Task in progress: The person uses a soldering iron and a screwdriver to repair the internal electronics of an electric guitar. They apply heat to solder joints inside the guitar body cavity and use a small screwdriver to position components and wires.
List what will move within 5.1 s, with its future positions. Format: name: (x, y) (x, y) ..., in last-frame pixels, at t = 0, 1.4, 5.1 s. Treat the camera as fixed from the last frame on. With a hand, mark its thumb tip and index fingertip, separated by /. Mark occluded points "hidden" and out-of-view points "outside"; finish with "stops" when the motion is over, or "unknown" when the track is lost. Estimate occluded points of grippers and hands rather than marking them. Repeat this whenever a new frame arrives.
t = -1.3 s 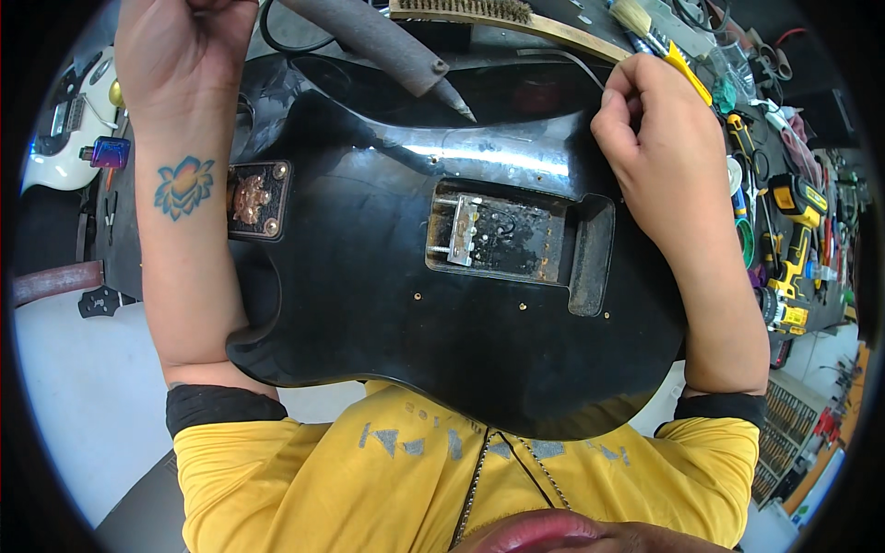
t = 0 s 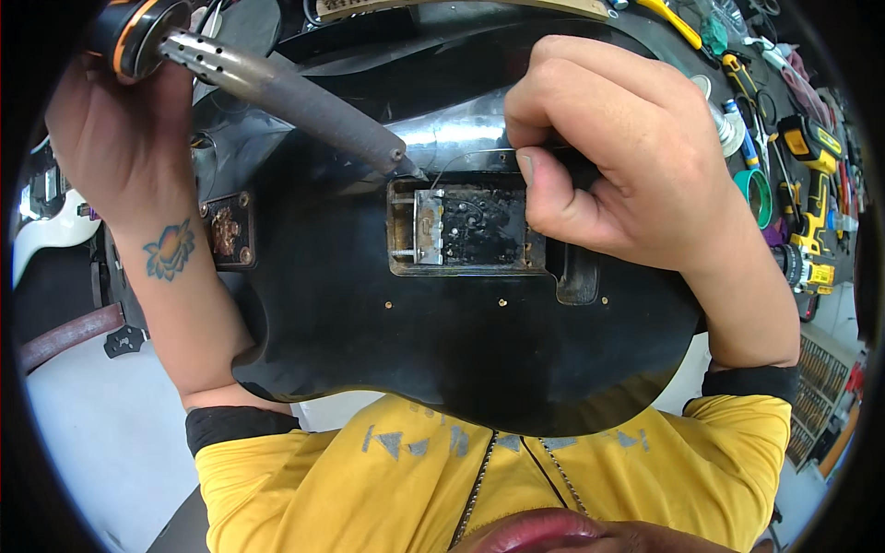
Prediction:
black and orange soldering iron: (194, 53) (135, 251) (242, 74)
right hand: (547, 147)/(539, 128) (537, 140)/(571, 112) (515, 178)/(513, 148)

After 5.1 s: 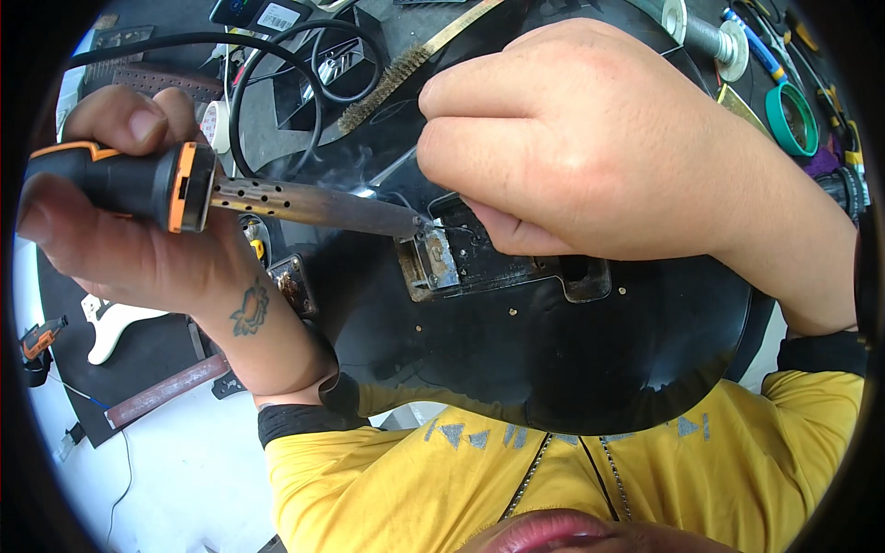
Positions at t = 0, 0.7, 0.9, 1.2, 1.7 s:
right hand: (504, 185)/(476, 165) (487, 200)/(463, 169) (483, 196)/(460, 168) (487, 202)/(463, 169) (486, 212)/(462, 168)

